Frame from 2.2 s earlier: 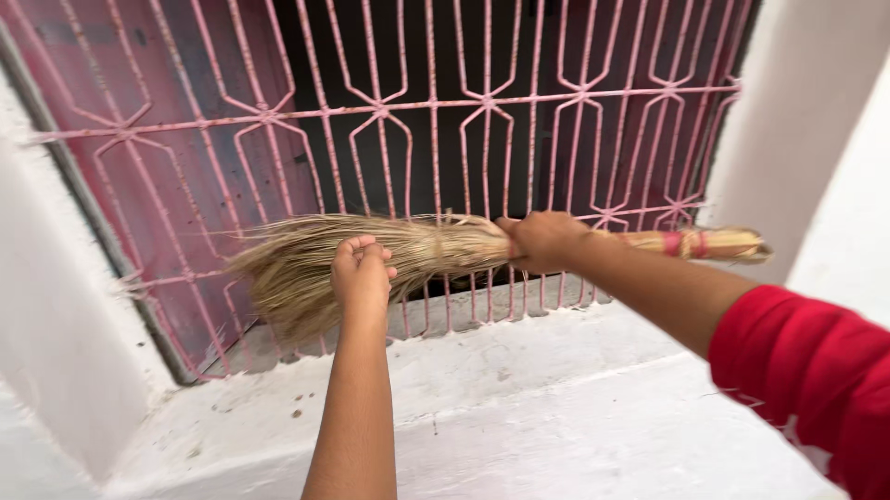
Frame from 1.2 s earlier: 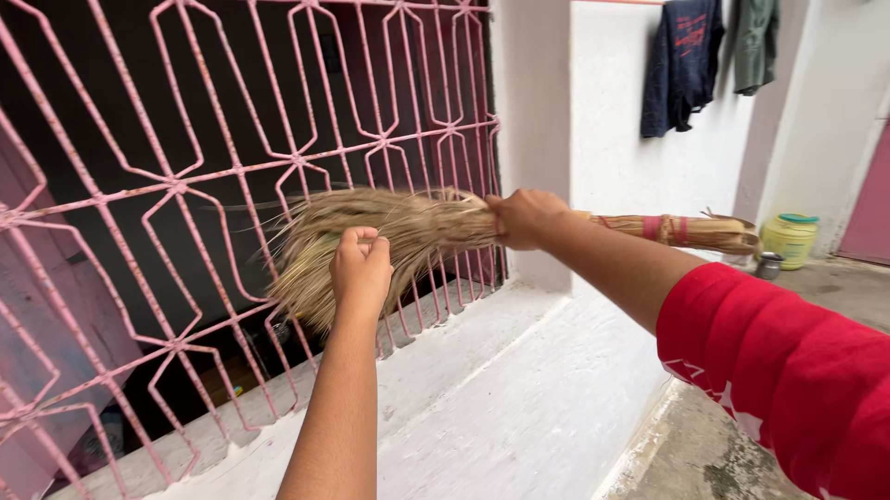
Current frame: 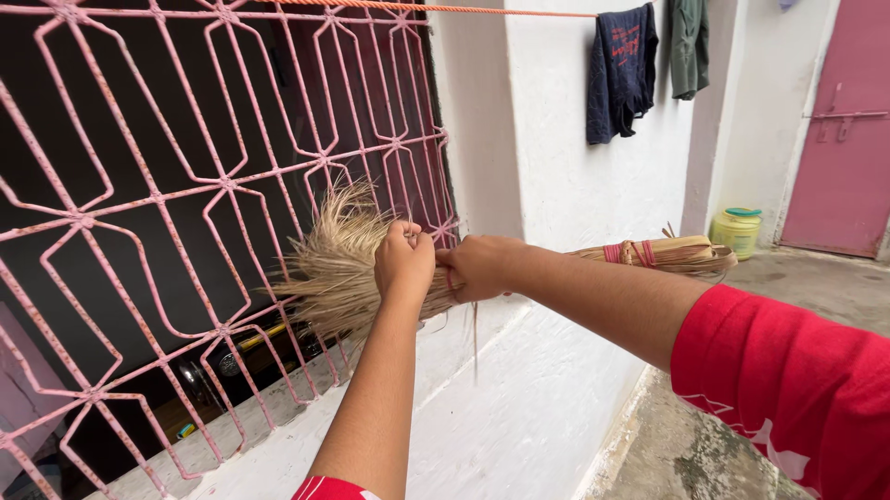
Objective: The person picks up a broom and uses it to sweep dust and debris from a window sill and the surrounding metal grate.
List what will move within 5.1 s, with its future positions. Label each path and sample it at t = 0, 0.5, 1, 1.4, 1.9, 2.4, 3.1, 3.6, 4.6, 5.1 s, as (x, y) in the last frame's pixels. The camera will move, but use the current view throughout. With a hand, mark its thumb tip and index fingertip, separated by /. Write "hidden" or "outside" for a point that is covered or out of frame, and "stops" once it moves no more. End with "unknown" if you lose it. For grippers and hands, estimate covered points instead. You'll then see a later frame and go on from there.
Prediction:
straw hand broom with pink binding: (442, 282) (400, 276) (539, 174) (399, 256) (490, 200) (306, 302) (127, 404) outside (375, 352) (380, 358)
left hand: (422, 237)/(416, 233) (373, 227)/(370, 229) (400, 229)/(389, 227) (369, 232)/(361, 228) (342, 237)/(335, 230) (253, 273)/(248, 268) (35, 391)/(34, 394) outside (196, 353)/(194, 350) (354, 280)/(351, 276)
right hand: (459, 290)/(443, 259) (416, 293)/(411, 270) (562, 177)/(550, 164) (422, 268)/(398, 238) (512, 195)/(501, 189) (334, 302)/(315, 279) (150, 401)/(141, 381) (50, 469)/(6, 468) (396, 353)/(393, 340) (395, 365)/(394, 345)

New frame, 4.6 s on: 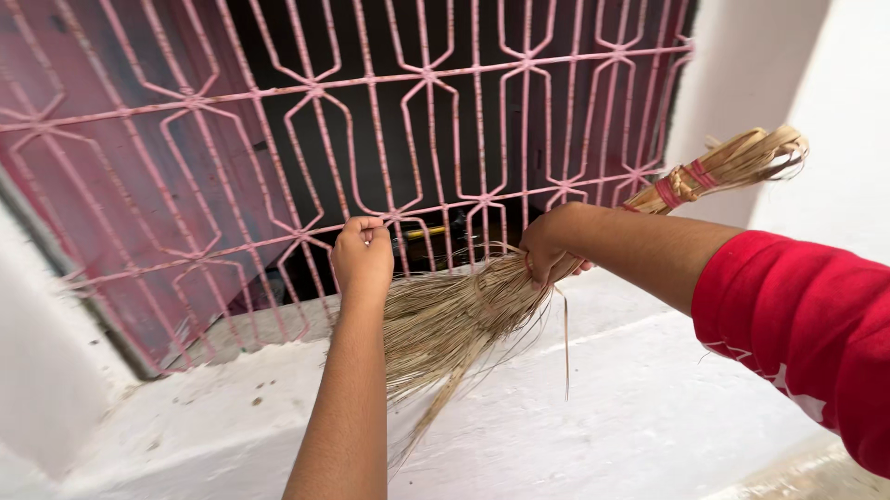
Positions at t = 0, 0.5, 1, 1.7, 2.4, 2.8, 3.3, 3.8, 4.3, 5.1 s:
straw hand broom with pink binding: (517, 282) (521, 289) (684, 285) (737, 239) (771, 263) (812, 207) outside (810, 284) outside (612, 84)
left hand: (378, 229)/(377, 226) (519, 208)/(519, 202) (586, 249)/(580, 237) (653, 245)/(641, 236) (662, 247)/(651, 231) (675, 242)/(664, 228) (728, 261)/(719, 244) (771, 272)/(762, 255) (769, 235)/(759, 213) (672, 92)/(677, 74)
right hand: (537, 291)/(538, 278) (532, 301)/(538, 283) (698, 301)/(698, 285) (765, 252)/(745, 231) (791, 267)/(818, 252) (840, 230)/(823, 194) outside (860, 316)/(826, 270) outside (647, 158)/(670, 98)

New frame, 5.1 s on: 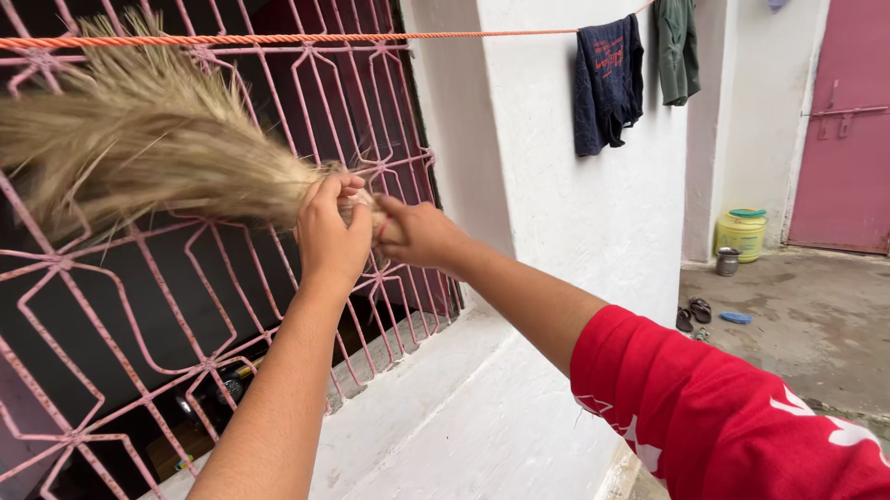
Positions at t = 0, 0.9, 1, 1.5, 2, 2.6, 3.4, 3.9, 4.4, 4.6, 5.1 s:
straw hand broom with pink binding: (327, 199) (249, 149) (345, 137) (18, 60) outside outside outside outside outside outside outside
left hand: (359, 202)/(358, 187) (50, 205)/(30, 173) (13, 195)/outside outside outside outside outside outside outside outside outside
right hand: (381, 250)/(380, 199) (276, 212)/(281, 157) (331, 187)/(367, 147) (30, 134)/(63, 55) outside outside/(12, 74) outside outside outside outside (54, 495)/outside

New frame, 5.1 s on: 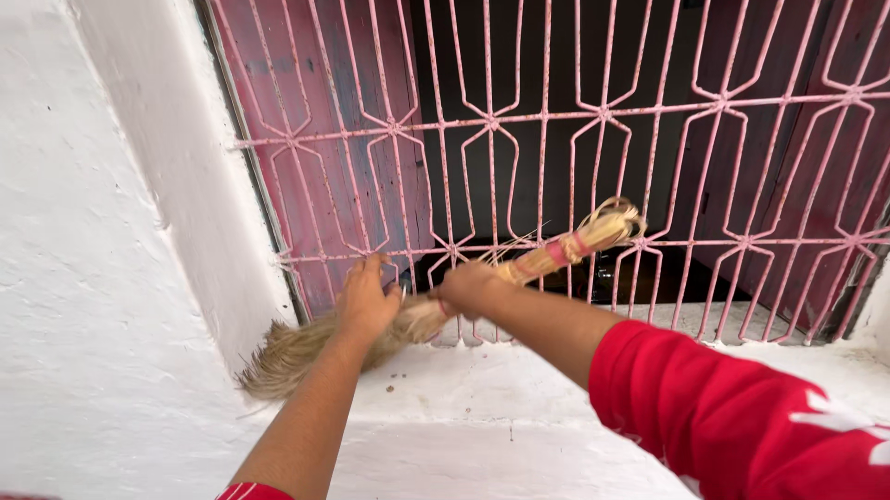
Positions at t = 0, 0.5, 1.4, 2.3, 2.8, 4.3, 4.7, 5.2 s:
straw hand broom with pink binding: (424, 315) (433, 358) (479, 340) (599, 328) (567, 237) (597, 253) (753, 190) (626, 270)
left hand: (393, 289)/(384, 259) (415, 344)/(405, 304) (496, 361)/(486, 340) (474, 347)/(458, 315) (450, 299)/(435, 287) (510, 260)/(504, 248) (556, 255)/(552, 236) (602, 221)/(594, 201)
right hand: (471, 311)/(431, 301) (461, 361)/(435, 341) (507, 374)/(504, 323) (599, 348)/(605, 301) (576, 268)/(576, 222) (622, 288)/(630, 235) (763, 241)/(799, 181) (657, 306)/(644, 245)

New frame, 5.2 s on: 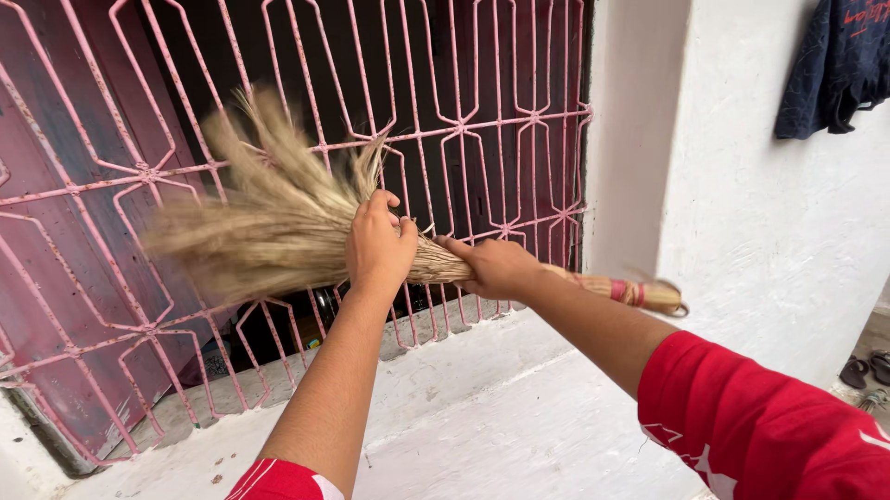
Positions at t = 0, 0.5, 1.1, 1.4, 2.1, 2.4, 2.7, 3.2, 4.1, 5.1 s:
straw hand broom with pink binding: (434, 261) (535, 176) (477, 185) (393, 199) (398, 231) (378, 265) (379, 270) (292, 367) (426, 367) outside
left hand: (404, 221)/(392, 205) (431, 203)/(412, 196) (475, 202)/(449, 206) (438, 197)/(407, 202) (423, 253)/(418, 248) (406, 276)/(359, 273) (399, 291)/(378, 279) (260, 366)/(303, 345) (419, 364)/(440, 359) (825, 322)/(861, 336)
right hand: (464, 284)/(441, 237) (521, 199)/(545, 182) (446, 194)/(480, 178) (402, 233)/(381, 181) (397, 262)/(405, 212) (375, 291)/(387, 249) (369, 291)/(393, 263) (320, 379)/(297, 351) (453, 378)/(424, 359) outside

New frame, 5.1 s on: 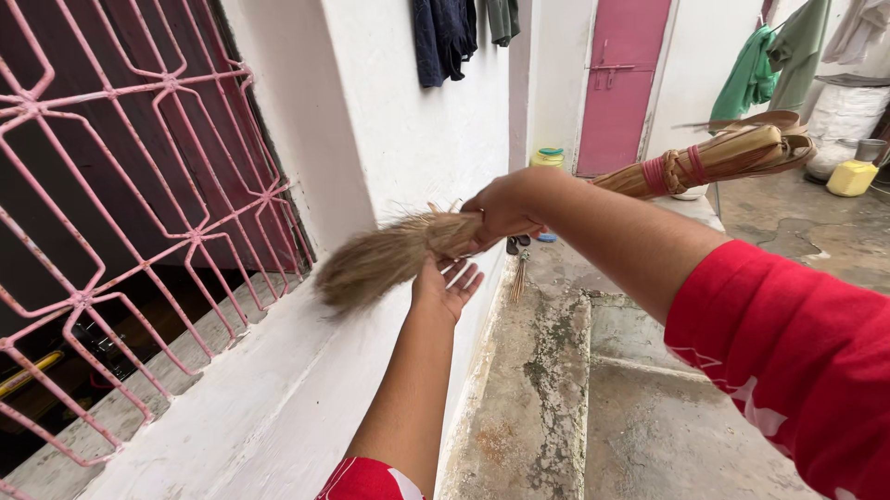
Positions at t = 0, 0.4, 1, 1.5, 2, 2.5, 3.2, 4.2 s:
straw hand broom with pink binding: (466, 232) (408, 269) (418, 247) (382, 219) (258, 300) (61, 427) hidden hidden
left hand: (429, 252)/(454, 255) (385, 283)/(397, 275) (390, 266)/(404, 268) (363, 261)/(372, 275) (236, 337)/(219, 296) (21, 499)/(12, 441) unknown
right hand: (479, 246)/(469, 217) (410, 289)/(397, 260) (426, 256)/(441, 243) (375, 219)/(401, 211) (285, 322)/(277, 320) (93, 454)/(85, 439) outside unknown

